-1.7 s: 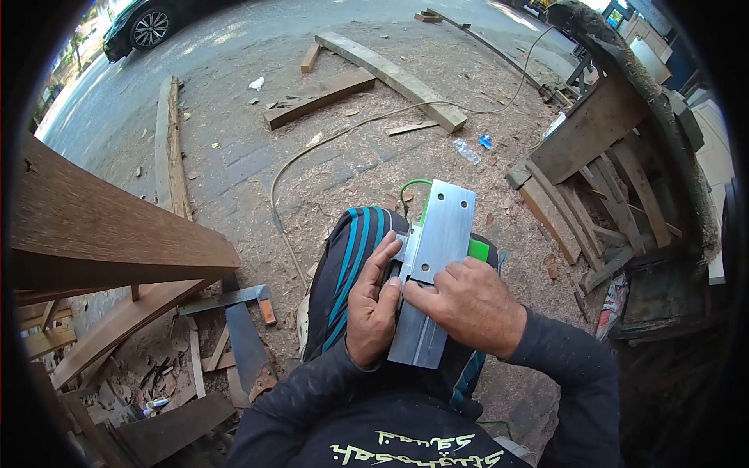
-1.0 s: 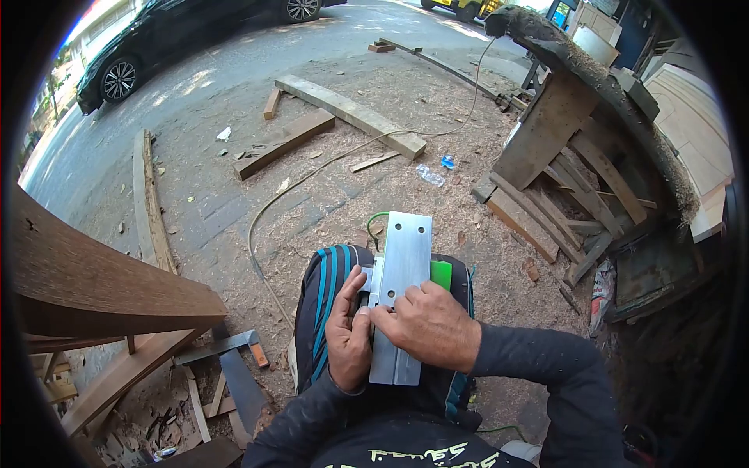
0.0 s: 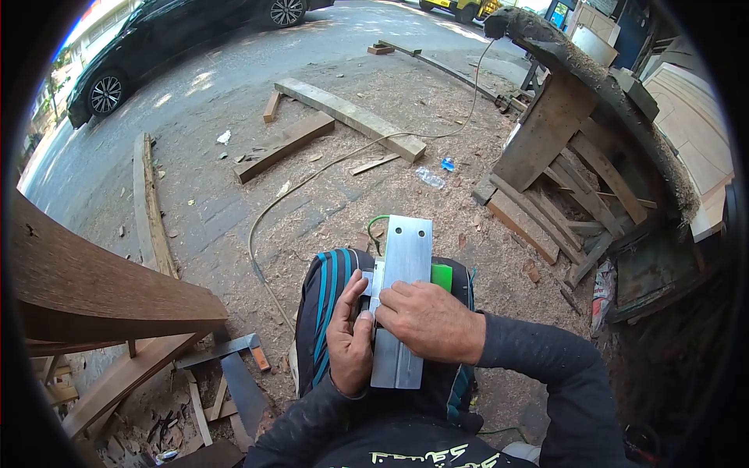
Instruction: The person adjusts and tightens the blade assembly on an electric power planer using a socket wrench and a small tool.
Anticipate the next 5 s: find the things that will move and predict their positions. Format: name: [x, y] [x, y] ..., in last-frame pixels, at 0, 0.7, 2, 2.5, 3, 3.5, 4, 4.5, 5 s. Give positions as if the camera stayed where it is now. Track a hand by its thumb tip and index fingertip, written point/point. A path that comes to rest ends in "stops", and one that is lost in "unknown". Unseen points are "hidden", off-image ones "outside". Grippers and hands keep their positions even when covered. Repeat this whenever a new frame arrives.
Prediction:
green electric planer: [404, 297] [404, 297] [405, 301] [406, 286] [406, 279] [408, 260] [405, 263] [398, 281] [391, 280]
left hand: [366, 317]/[361, 278] [366, 317]/[364, 280] [366, 295]/[360, 274] [361, 276]/[366, 252] [366, 278]/[367, 243] [366, 247]/[365, 217] [364, 245]/[365, 225] [355, 274]/[354, 248] [352, 271]/[352, 245]
right hand: [391, 324]/[391, 316] [393, 323]/[392, 316] [444, 275]/[446, 263] [436, 240]/[430, 253] [433, 236]/[427, 250] [428, 225]/[422, 240] [430, 224]/[425, 243] [489, 272]/[487, 271] [475, 364]/[474, 361]

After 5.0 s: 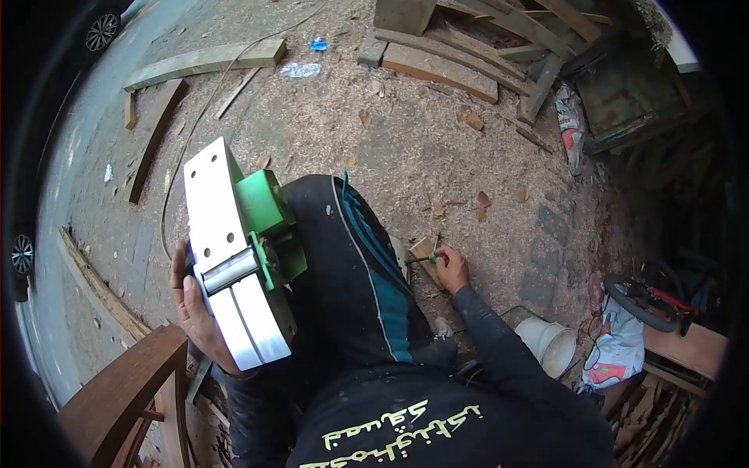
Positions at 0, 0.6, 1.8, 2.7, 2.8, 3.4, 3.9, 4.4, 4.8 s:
green electric planer: [240, 252] [240, 256] [240, 250] [217, 243] [216, 245] [217, 244] [230, 224] [225, 231] [220, 235]
small yellowish wooden block: [427, 259] [427, 259] [427, 259] hidden hidden [404, 179] [290, 120] [289, 115] [283, 124]
green and black Y-shaped socket wrench: [432, 259] [435, 257] [435, 257] [460, 252] stops
left hand: [184, 280]/[176, 246] [187, 283]/[184, 247] [186, 276]/[179, 244] [182, 281]/[181, 232] [195, 293]/[182, 242] [188, 274]/[187, 251] [179, 236]/[189, 217] [178, 246]/[186, 225] [181, 255]/[191, 228]
right hand: [438, 256]/[436, 253] [450, 294]/[452, 291] [437, 262]/[440, 256] [433, 266]/[447, 255] [432, 270]/[443, 263] [407, 208]/[399, 192] [284, 146]/[287, 125] [316, 140]/[285, 76] [312, 137]/[265, 89]

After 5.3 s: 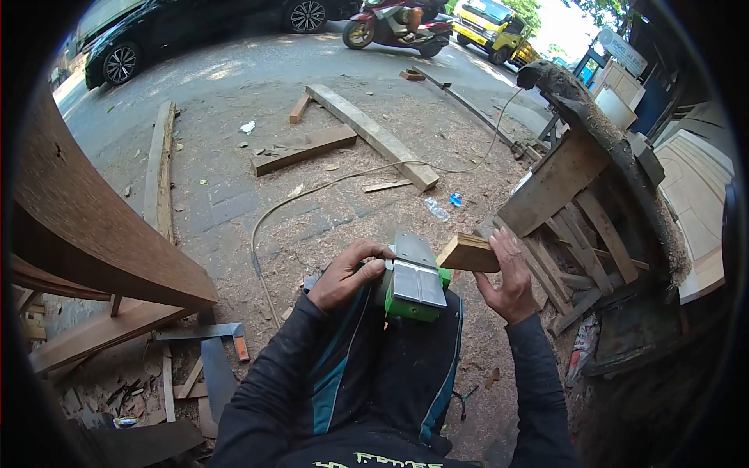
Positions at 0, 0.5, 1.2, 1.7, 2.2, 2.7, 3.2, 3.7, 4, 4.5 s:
green electric planer: [415, 280] [417, 279] [420, 278] [423, 279] [431, 287] stops
small yellowish wooden block: [469, 254] [468, 256] [489, 249] [490, 258] [524, 262] [517, 279] [525, 270] [521, 278] [520, 278] [464, 247]
right hand: [479, 272]/[491, 237] [480, 274]/[490, 239] [486, 270]/[510, 236] [485, 281]/[511, 247] [517, 293]/[511, 257] [504, 329]/[488, 267] [525, 301]/[515, 258] [521, 298]/[515, 272] [515, 298]/[514, 273] [473, 269]/[489, 231]

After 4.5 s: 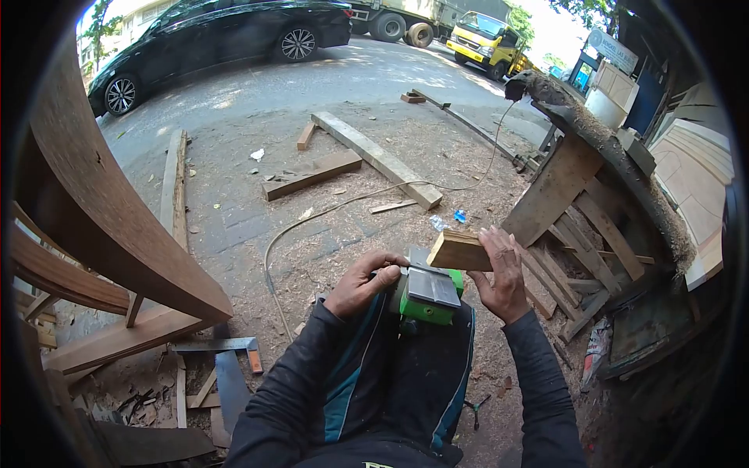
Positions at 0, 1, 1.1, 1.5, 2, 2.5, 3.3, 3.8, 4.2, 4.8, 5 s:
small yellowish wooden block: [460, 252] [444, 252] [442, 252] [463, 246] [484, 258] [477, 264] [477, 263] [491, 267] hidden hidden hidden

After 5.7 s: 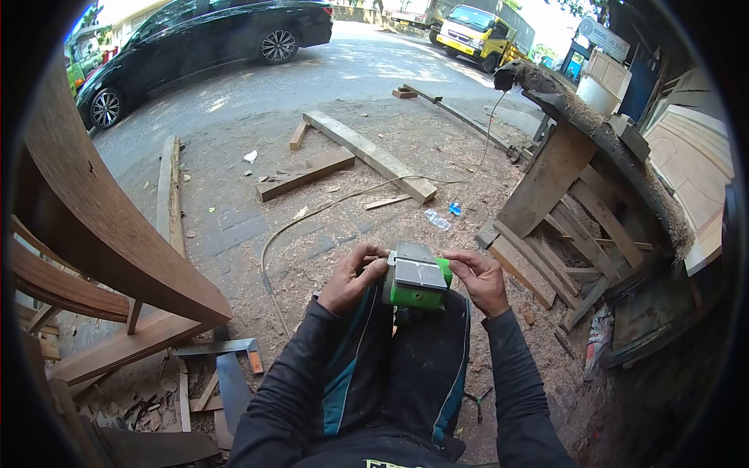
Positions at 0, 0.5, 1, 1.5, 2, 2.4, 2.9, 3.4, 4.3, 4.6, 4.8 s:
green electric planer: [417, 278] [417, 277] [416, 277] [417, 278] [416, 277] [415, 276] [415, 277] [415, 276] [404, 301] [409, 303] [450, 281]
left hand: [383, 263]/[385, 257] [383, 265]/[390, 258] [382, 265]/[390, 259] [383, 264]/[391, 259] [383, 259]/[385, 253] [382, 261]/[384, 255] [382, 261]/[384, 254] [381, 261]/[384, 255] [369, 299]/[375, 276] [369, 292]/[363, 273] [412, 286]/[408, 275]

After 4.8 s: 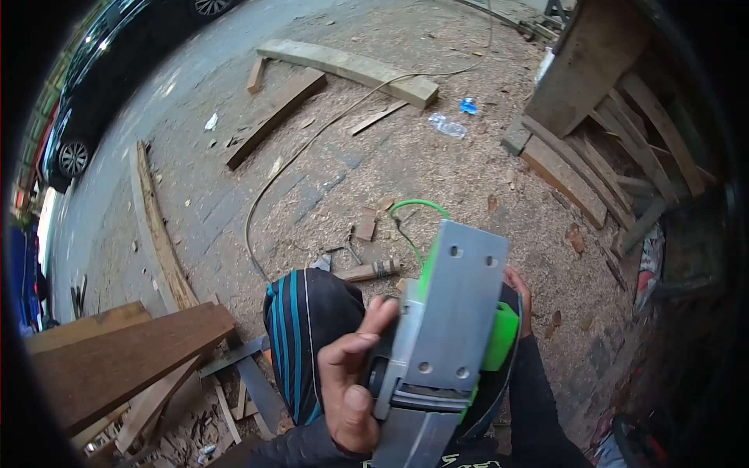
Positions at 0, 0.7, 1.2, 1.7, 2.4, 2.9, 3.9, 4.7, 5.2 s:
green electric planer: [445, 345] [406, 327] [351, 326] [418, 345] [368, 330] [236, 290] [215, 286] [160, 300] [150, 301]
small yellowish wooden block: [494, 351] [494, 351] [494, 351] hidden hidden hidden [488, 350] [513, 334] [513, 334]
left hand: [359, 395]/[371, 331] [355, 377]/[377, 311] [263, 335]/[286, 283] [351, 357]/[343, 291] [292, 309]/[330, 281] [157, 311]/[161, 286] [207, 279]/[224, 259] [163, 296]/[177, 276] [155, 278]/[169, 259]
right hand: [500, 275]/[496, 265] [482, 293]/[481, 284] [517, 329]/[515, 320] [491, 334]/[488, 326] [506, 327]/[505, 316] [479, 332]/[478, 319] [479, 372]/[492, 354] [525, 336]/[530, 315] [417, 263]/[406, 247]

